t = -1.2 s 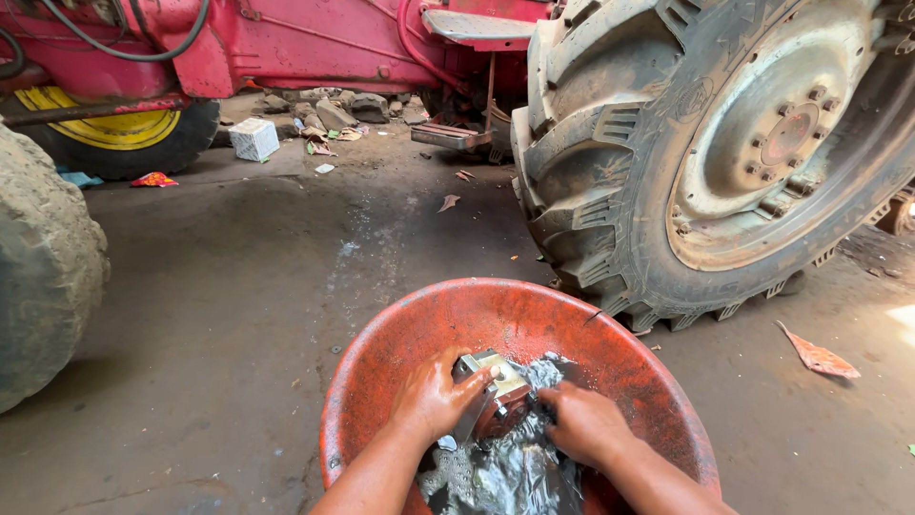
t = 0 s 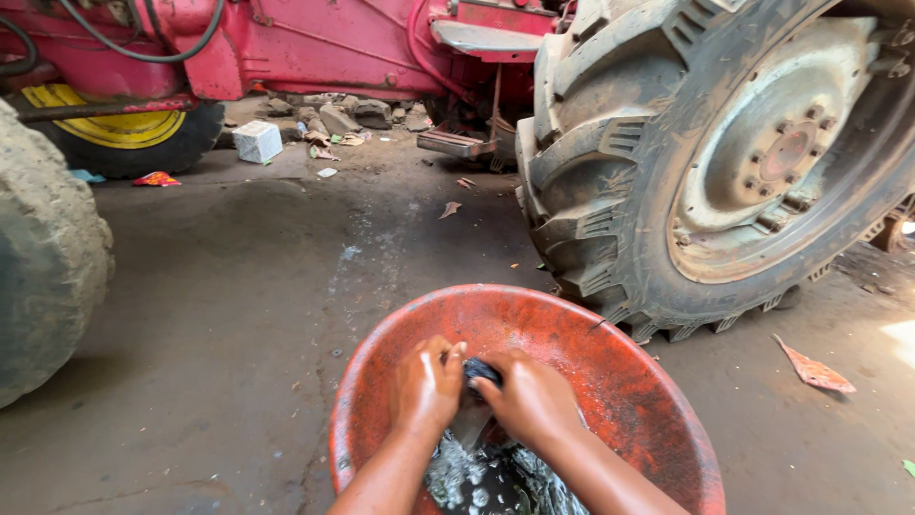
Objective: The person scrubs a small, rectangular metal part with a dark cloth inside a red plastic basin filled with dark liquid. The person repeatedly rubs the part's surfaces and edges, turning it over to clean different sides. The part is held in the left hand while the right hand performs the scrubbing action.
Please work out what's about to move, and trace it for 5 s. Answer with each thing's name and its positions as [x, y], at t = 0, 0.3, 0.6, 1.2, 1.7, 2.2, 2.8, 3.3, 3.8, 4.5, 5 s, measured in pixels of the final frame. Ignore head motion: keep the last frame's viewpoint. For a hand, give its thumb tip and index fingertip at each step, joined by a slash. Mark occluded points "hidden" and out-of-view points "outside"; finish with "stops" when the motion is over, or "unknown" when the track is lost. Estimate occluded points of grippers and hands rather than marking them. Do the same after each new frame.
rectangular metal part: [473, 408] [468, 404] [472, 412] [489, 400] stops
dark cloth: [480, 372] [475, 361] [485, 379] [574, 402] [554, 409] [555, 436] [557, 427] [554, 430] [498, 369] [492, 354] [491, 357]
left hand: [460, 345]/[449, 358] [460, 343]/[455, 362] [460, 346]/[455, 366] [474, 366]/[464, 364] [481, 372]/[468, 364] [485, 371]/[472, 365] [499, 377]/[472, 361] [488, 372]/[466, 358] [482, 367]/[466, 362] [478, 367]/[458, 368] [479, 367]/[455, 370]
right hand: [473, 380]/[483, 365] [463, 365]/[483, 364] [474, 388]/[489, 371] [556, 378]/[561, 376] [546, 423]/[533, 399] [552, 430]/[547, 410] [551, 442]/[553, 425] [560, 441]/[553, 422] [507, 389]/[502, 374] [507, 363]/[499, 351] [507, 378]/[496, 361]

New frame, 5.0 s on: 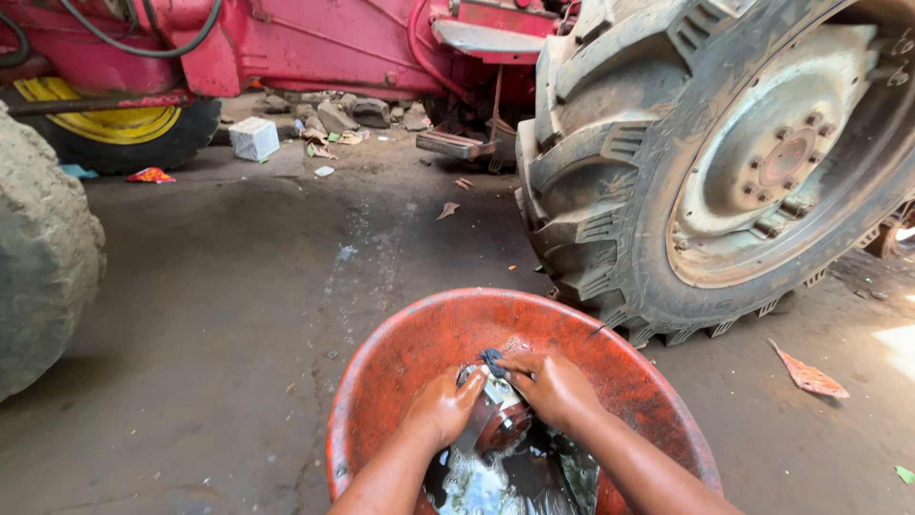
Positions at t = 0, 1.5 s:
dark cloth: [493, 362] [541, 408]
right hand: [509, 383]/[499, 366] [551, 404]/[541, 388]

